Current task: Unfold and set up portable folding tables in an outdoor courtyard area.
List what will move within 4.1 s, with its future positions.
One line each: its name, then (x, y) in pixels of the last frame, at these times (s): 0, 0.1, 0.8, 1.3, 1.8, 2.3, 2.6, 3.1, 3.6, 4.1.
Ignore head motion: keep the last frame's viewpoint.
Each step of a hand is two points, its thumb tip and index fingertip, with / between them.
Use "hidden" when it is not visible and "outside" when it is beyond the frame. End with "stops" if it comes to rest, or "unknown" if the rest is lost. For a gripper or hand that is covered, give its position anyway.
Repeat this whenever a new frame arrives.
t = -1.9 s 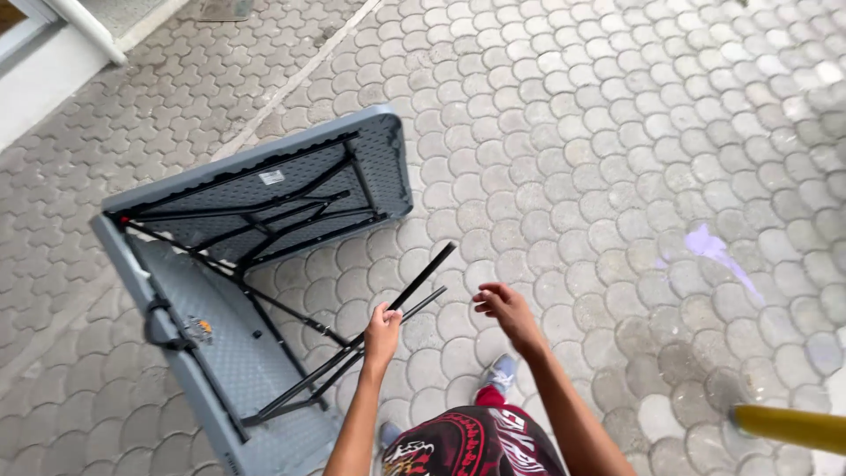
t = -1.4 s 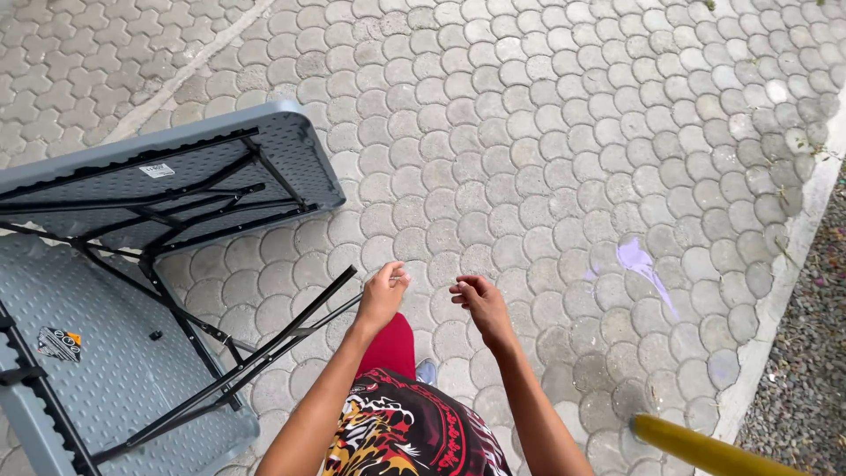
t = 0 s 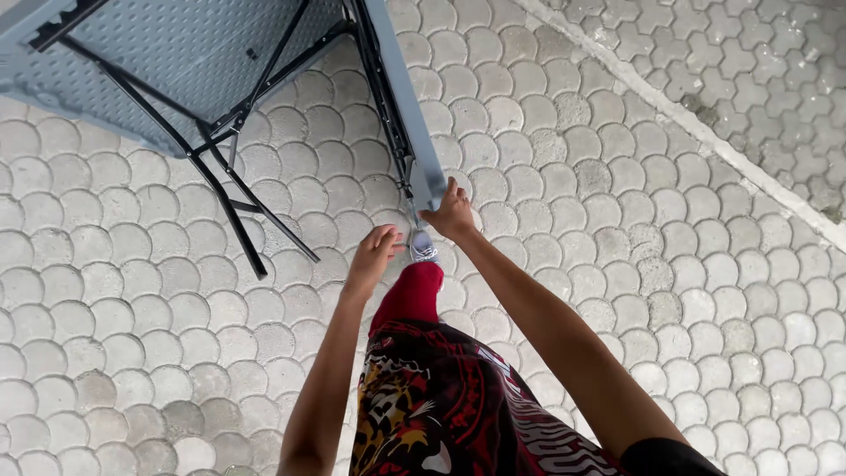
blue-gray folding table with black legs: (284, 66) (269, 69) (290, 33) outside outside outside outside outside outside outside
left hand: (395, 229)/(397, 225) (410, 216)/(410, 216) (519, 144)/(504, 149) (587, 25)/(573, 52) outside outside outside outside outside outside
right hand: (422, 213)/(451, 179) (422, 206)/(446, 170) (510, 160)/(516, 136) (582, 68)/(584, 40) outside outside outside outside outside outside

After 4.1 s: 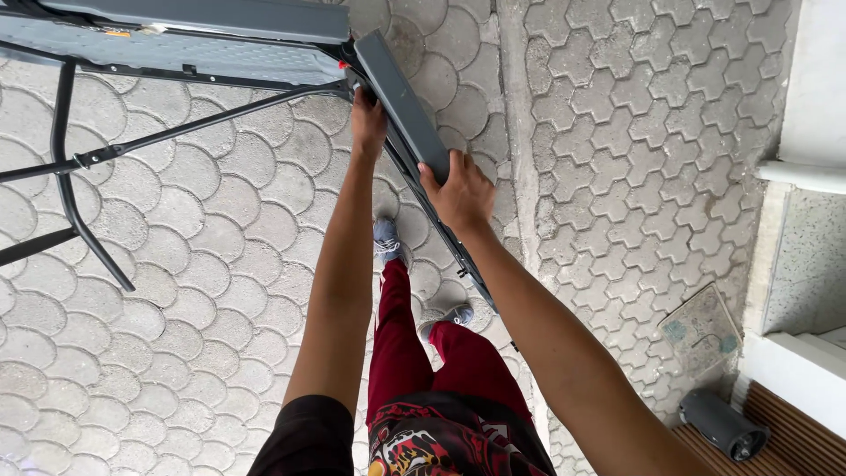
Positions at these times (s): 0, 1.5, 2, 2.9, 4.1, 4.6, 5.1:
blue-gray folding table with black legs: (337, 79) (459, 276) (480, 381) (383, 118) (383, 118) (383, 118) (318, 71)
left hand: (382, 96)/(377, 92) (256, 373)/(257, 370) (280, 454)/(288, 447) outside outside (296, 475)/(301, 466) (405, 277)/(422, 271)
right hand: (421, 165)/(452, 160) (493, 286)/(512, 272) (455, 416)/(479, 400) outside outside (353, 452)/(361, 439) (386, 373)/(401, 398)

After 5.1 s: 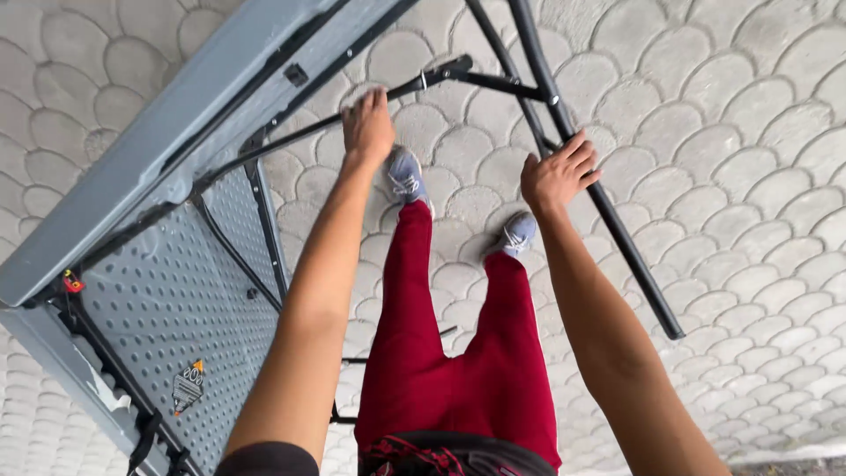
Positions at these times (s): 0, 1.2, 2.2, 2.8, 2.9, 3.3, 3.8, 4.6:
blue-gray folding table with black legs: (178, 218) (185, 179) (158, 206) (158, 206) (158, 206) (158, 206) (173, 199) (117, 229)
left hand: (385, 124)/(380, 93) (397, 103)/(399, 82) (365, 319)/(344, 304) (264, 458)/(241, 456) (221, 457)/(202, 451) (46, 337)/(21, 318) (198, 112)/(139, 51) (49, 56)/(0, 11)
right hand: (532, 159)/(584, 136) (566, 79)/(569, 62) (514, 226)/(515, 203) (396, 323)/(390, 295) (372, 318)/(365, 290) (263, 245)/(275, 196) outside outside

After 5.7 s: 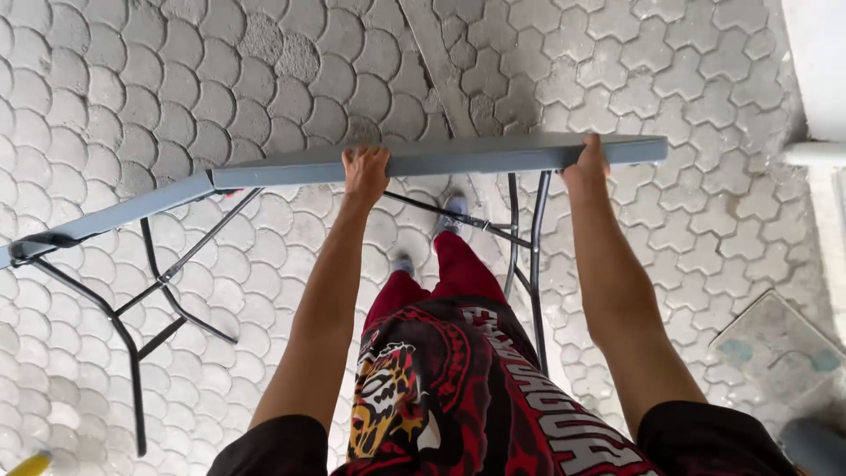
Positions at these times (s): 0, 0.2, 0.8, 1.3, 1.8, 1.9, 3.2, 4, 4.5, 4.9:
blue-gray folding table with black legs: (258, 178) (259, 179) (267, 170) (296, 169) (282, 157) (283, 159) (305, 135) (273, 145) (283, 139) (283, 144)
left hand: (379, 171)/(384, 153) (385, 180)/(379, 141) (368, 181)/(366, 150) (368, 171)/(370, 156) (365, 134)/(356, 100) (368, 135)/(353, 94) (213, 221)/(197, 200) (171, 204)/(156, 164) (196, 234)/(170, 217) (140, 374)/(129, 371)
right hand: (585, 127)/(590, 143) (588, 126)/(588, 148) (570, 137)/(566, 151) (561, 108)/(564, 130) (545, 15)/(556, 46) (545, 16)/(556, 49) (240, 169)/(204, 135) (224, 168)/(200, 138) (215, 175)/(211, 145) (129, 293)/(112, 283)

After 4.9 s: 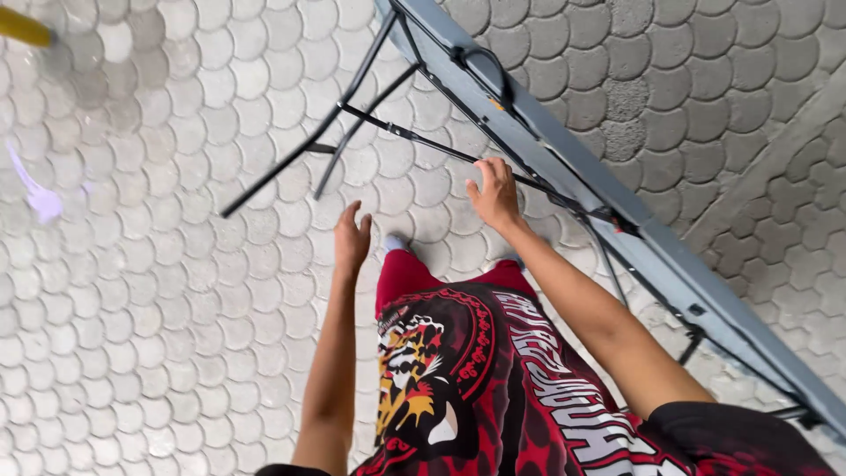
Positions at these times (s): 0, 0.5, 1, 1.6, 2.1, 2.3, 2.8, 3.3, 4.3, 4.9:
blue-gray folding table with black legs: (608, 218) (608, 218) (587, 205) (561, 174) (574, 181) (568, 188) (513, 204) (414, 235) (330, 369) (326, 388)
left hand: (369, 216)/(362, 200) (317, 113)/(315, 97) (354, 2)/outside outside outside outside (249, 50)/(243, 13) (114, 162)/(91, 142) (41, 320)/(35, 305) (39, 357)/(52, 330)
right hand: (470, 183)/(477, 165) (453, 78)/(470, 52) (472, 43)/(486, 34) (456, 86)/(466, 114) (459, 100)/(461, 126) (439, 114)/(439, 141) (341, 187)/(340, 219) (224, 294)/(227, 323) (114, 425)/(114, 450) (94, 453)/(113, 451)

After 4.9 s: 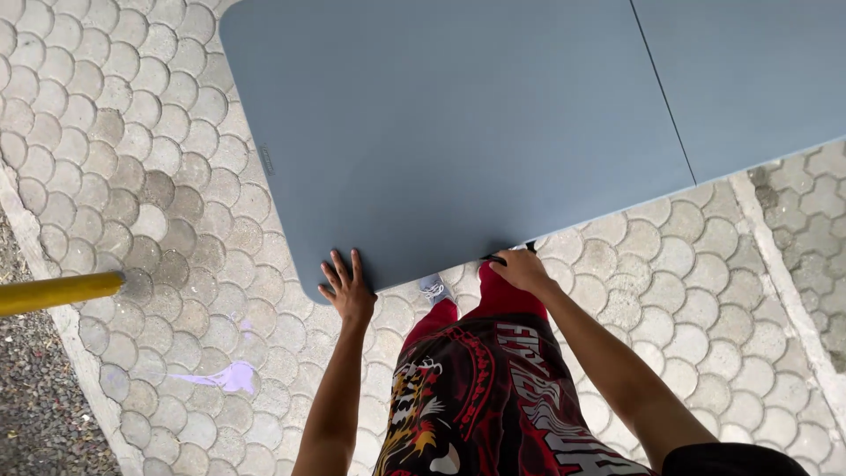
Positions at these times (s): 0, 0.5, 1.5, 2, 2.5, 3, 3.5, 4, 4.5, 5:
blue-gray folding table with black legs: (542, 112) (488, 45) (488, 45) (488, 45) (488, 45) (488, 45) (488, 45) outside outside outside
left hand: (371, 297)/(352, 250) (551, 228)/(538, 202) outside outside outside outside outside outside outside outside
right hand: (491, 260)/(500, 262) (649, 250)/(646, 243) outside outside outside outside outside outside outside outside

